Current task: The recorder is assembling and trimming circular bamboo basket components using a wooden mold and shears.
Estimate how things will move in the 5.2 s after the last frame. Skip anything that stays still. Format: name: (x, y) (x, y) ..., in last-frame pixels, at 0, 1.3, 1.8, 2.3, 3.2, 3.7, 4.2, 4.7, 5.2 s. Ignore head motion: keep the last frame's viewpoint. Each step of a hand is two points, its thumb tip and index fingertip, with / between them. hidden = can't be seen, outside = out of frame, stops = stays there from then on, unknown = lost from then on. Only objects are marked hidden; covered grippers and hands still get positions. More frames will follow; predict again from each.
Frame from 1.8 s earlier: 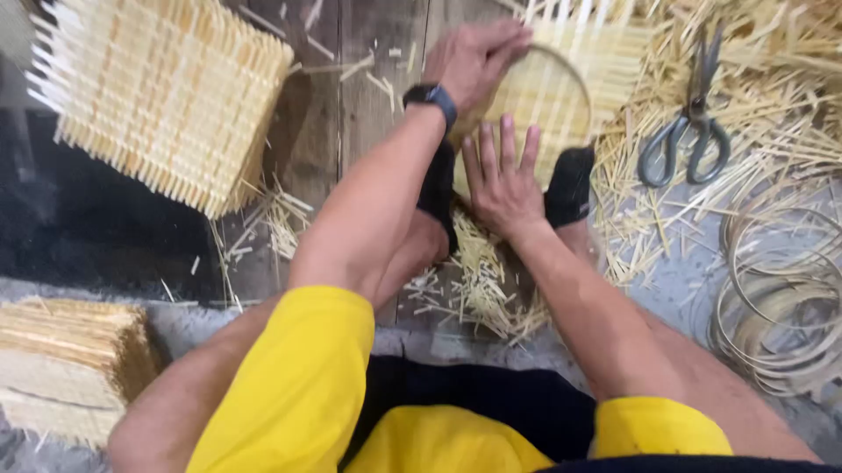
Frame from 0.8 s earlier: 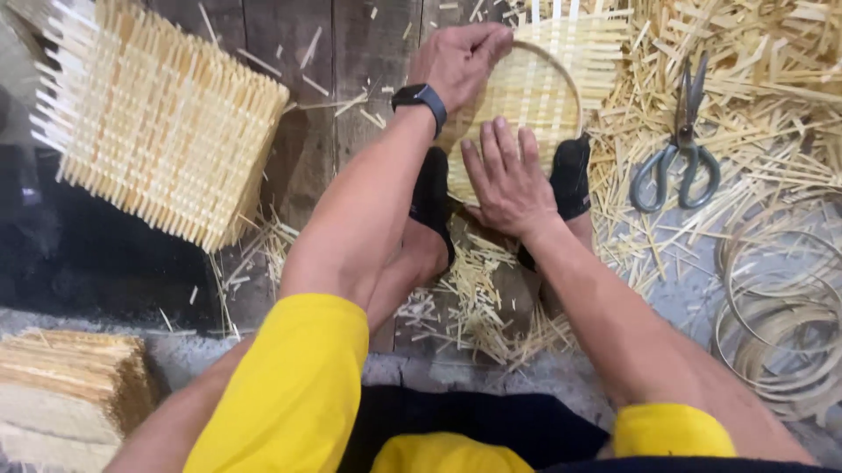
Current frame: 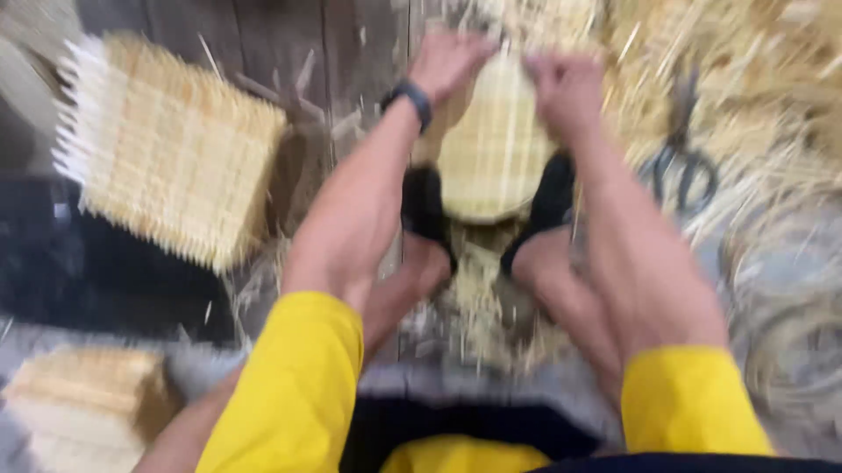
metal shears: (680, 145) (680, 145) (662, 209) (643, 251) (602, 216) (595, 212) (599, 204) (607, 214) (604, 210)
round wooden mold with handle: hidden (563, 126) (520, 224) (524, 198) (521, 221) (527, 227) (526, 218) stops
woven bamboo mat: (495, 138) (577, 81) (530, 187) (525, 155) (522, 184) (512, 184) (521, 171) (525, 175) (515, 176)
left hand: (486, 81)/(483, 84) (545, 146)/(530, 107) (545, 242)/(481, 187) (537, 225)/(498, 154) (525, 259)/(516, 179) (512, 267)/(540, 187) (541, 250)/(534, 181) (504, 258)/(557, 211) (551, 242)/(481, 185)
right hand: (530, 58)/(531, 79) (799, 230)/(810, 229) (629, 236)/(665, 215) (613, 255)/(636, 251) (589, 227)/(620, 216) (587, 233)/(623, 211) (594, 224)/(618, 208) (613, 223)/(626, 218) (594, 225)/(623, 210)

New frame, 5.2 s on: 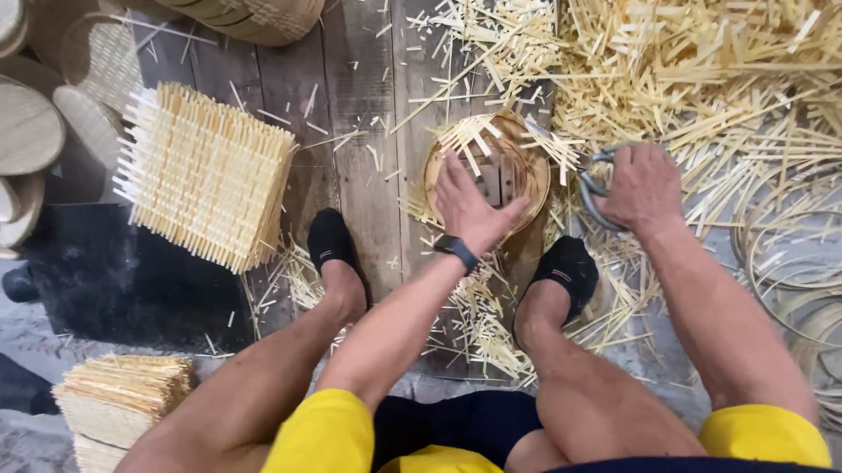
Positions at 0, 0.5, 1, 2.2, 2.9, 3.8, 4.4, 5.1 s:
metal shears: (583, 162) (561, 153) (573, 159) (573, 164) (670, 132) (698, 74) (618, 150) (618, 150)
round wooden mold with handle: (491, 176) (497, 183) (491, 182) (486, 191) (479, 188) (476, 184) (508, 189) (496, 198)
woven bamboo mat: (476, 135) (507, 138) hidden hidden hidden hidden hidden hidden
left hand: (523, 199)/(445, 148) (501, 225)/(486, 138) (490, 225)/(498, 146) (465, 223)/(521, 173) (488, 245)/(517, 185) (468, 158)/(439, 117) (526, 131)/(516, 127) (448, 190)/(443, 185)
right hand: (590, 183)/(623, 163) (574, 180)/(614, 152) (582, 182)/(619, 161) (597, 189)/(614, 171) (646, 164)/(658, 169) (691, 109)/(723, 122) (564, 177)/(567, 179) (554, 208)/(554, 211)

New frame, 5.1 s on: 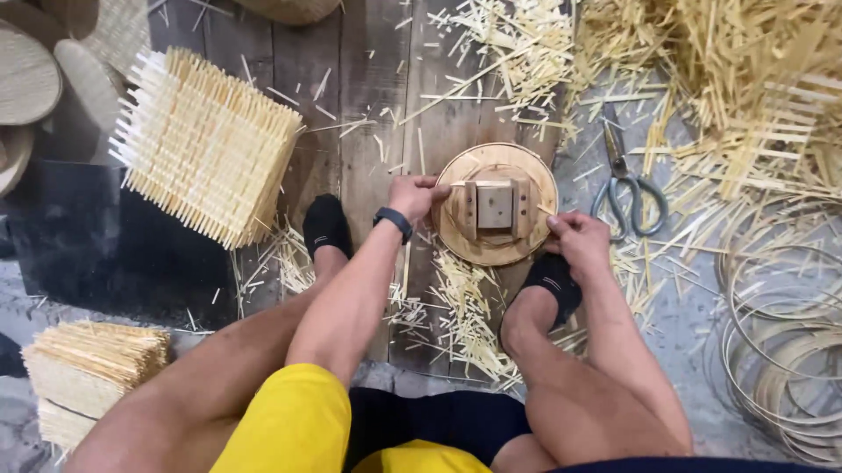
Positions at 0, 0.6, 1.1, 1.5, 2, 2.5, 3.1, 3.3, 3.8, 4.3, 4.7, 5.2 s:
round wooden mold with handle: (495, 204) (498, 188) (515, 186) (533, 183) (522, 185) (522, 181) (609, 232) (589, 230) (587, 240) (564, 227) (568, 229) (525, 179)
woven bamboo mat: hidden hidden hidden (537, 143) (531, 145) (524, 137) (461, 154) (461, 154) (495, 113) outside outside outside
bamboo hoop: hidden hidden hidden (537, 139) (531, 142) (524, 134) (461, 154) (461, 154) (495, 113) outside outside outside
left hand: (448, 191)/(442, 185) (465, 219)/(464, 218) (478, 196)/(475, 178) (488, 153)/(494, 140) (500, 148)/(506, 139) (484, 155)/(489, 130) (391, 145)/(389, 148) (440, 183)/(428, 172) (468, 189)/(478, 161) outside outside (463, 158)/(459, 144)
right hand: (551, 220)/(550, 223) (537, 219)/(533, 230) (548, 202)/(559, 184) (524, 193)/(522, 172) (507, 203)/(525, 182) (522, 205)/(525, 181) (645, 264)/(612, 222) (625, 256)/(596, 219) (625, 264)/(595, 230) (605, 248)/(583, 222) (609, 249)/(589, 219) (578, 195)/(545, 171)

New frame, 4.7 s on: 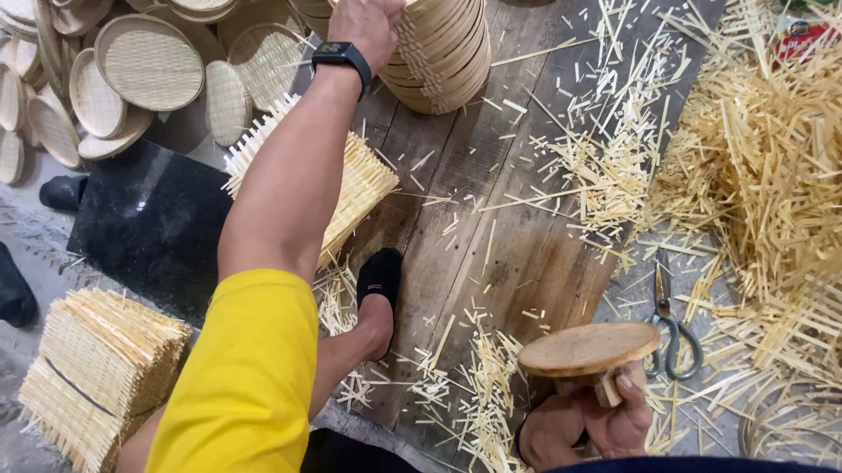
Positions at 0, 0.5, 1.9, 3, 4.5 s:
round wooden mold with handle: (589, 352) (563, 297) hidden hidden hidden
woven bamboo mat: (414, 5) (392, 28) hidden hidden hidden
bamboo hoop: (414, 5) (392, 28) hidden hidden hidden
woven bamboo mat: (342, 181) (342, 181) (549, 275) stops
bamboo hoop: hidden hidden hidden outside (604, 448)
left hand: (386, 23)/(389, 22) (514, 262)/(510, 250) (523, 348)/(534, 341) (455, 230)/(437, 205) (575, 273)/(609, 334)
right hand: (625, 381)/(608, 349) (611, 325)/(585, 296) (594, 313)/(593, 308) outside (596, 336)/(598, 323)

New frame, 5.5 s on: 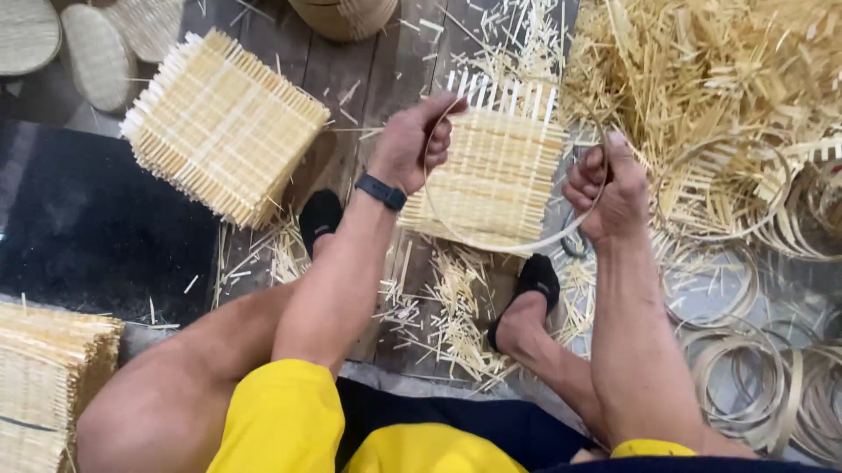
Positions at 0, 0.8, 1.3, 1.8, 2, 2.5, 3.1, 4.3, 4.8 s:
metal shears: (574, 240) (574, 240) (574, 240) (574, 240) (574, 240) (574, 240) (574, 240) (574, 240) (582, 222)
woven bamboo mat: (489, 168) (489, 168) (489, 168) (489, 168) (489, 168) (502, 171) (504, 173) (489, 150) (491, 145)
bamboo hoop: (516, 173) (477, 178) (477, 179) (479, 189) (479, 197) (491, 188) (496, 187) (494, 157) hidden
left hand: (439, 100)/(458, 114) (422, 169)/(417, 162) (423, 171)/(416, 165) (425, 182)/(418, 176) (424, 188)/(418, 182) (493, 138)/(495, 133) (493, 130)/(492, 125) (478, 195)/(493, 187) (518, 182)/(461, 156)
right hand: (620, 140)/(598, 169) (533, 186)/(541, 172) (533, 191)/(540, 185) (533, 203)/(540, 199) (534, 205)/(542, 198) (441, 243)/(460, 191) (464, 229)/(460, 196) (655, 240)/(659, 236) (569, 251)/(591, 237)

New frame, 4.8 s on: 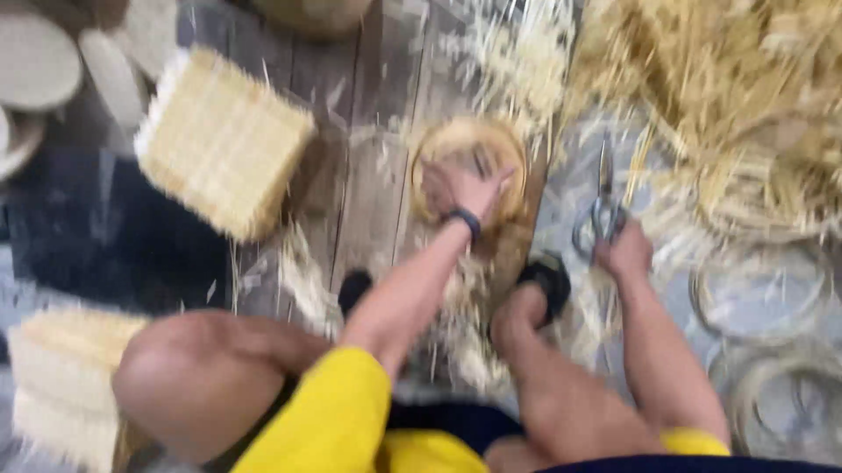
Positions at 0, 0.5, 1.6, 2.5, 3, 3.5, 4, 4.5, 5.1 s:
metal shears: (605, 210) (549, 232) (560, 204) stops
woven bamboo mat: (468, 138) (476, 143) (480, 153) (493, 162) (491, 167) (490, 157) (496, 157) (512, 166) (521, 176)
left hand: (506, 175)/(442, 152) (496, 202)/(459, 139) (489, 231)/(487, 157) (491, 228)/(472, 161) (476, 235)/(497, 172) (500, 237)/(504, 186) (487, 237)/(505, 192) (486, 244)/(501, 182) (468, 236)/(499, 175)
right hand: (595, 244)/(625, 226) (525, 227)/(535, 238) (562, 227)/(588, 218) (565, 231)/(596, 210) (572, 224)/(595, 207) (572, 217)/(594, 202) (570, 233)/(599, 210) (573, 219)/(590, 208) (559, 213)/(597, 197)

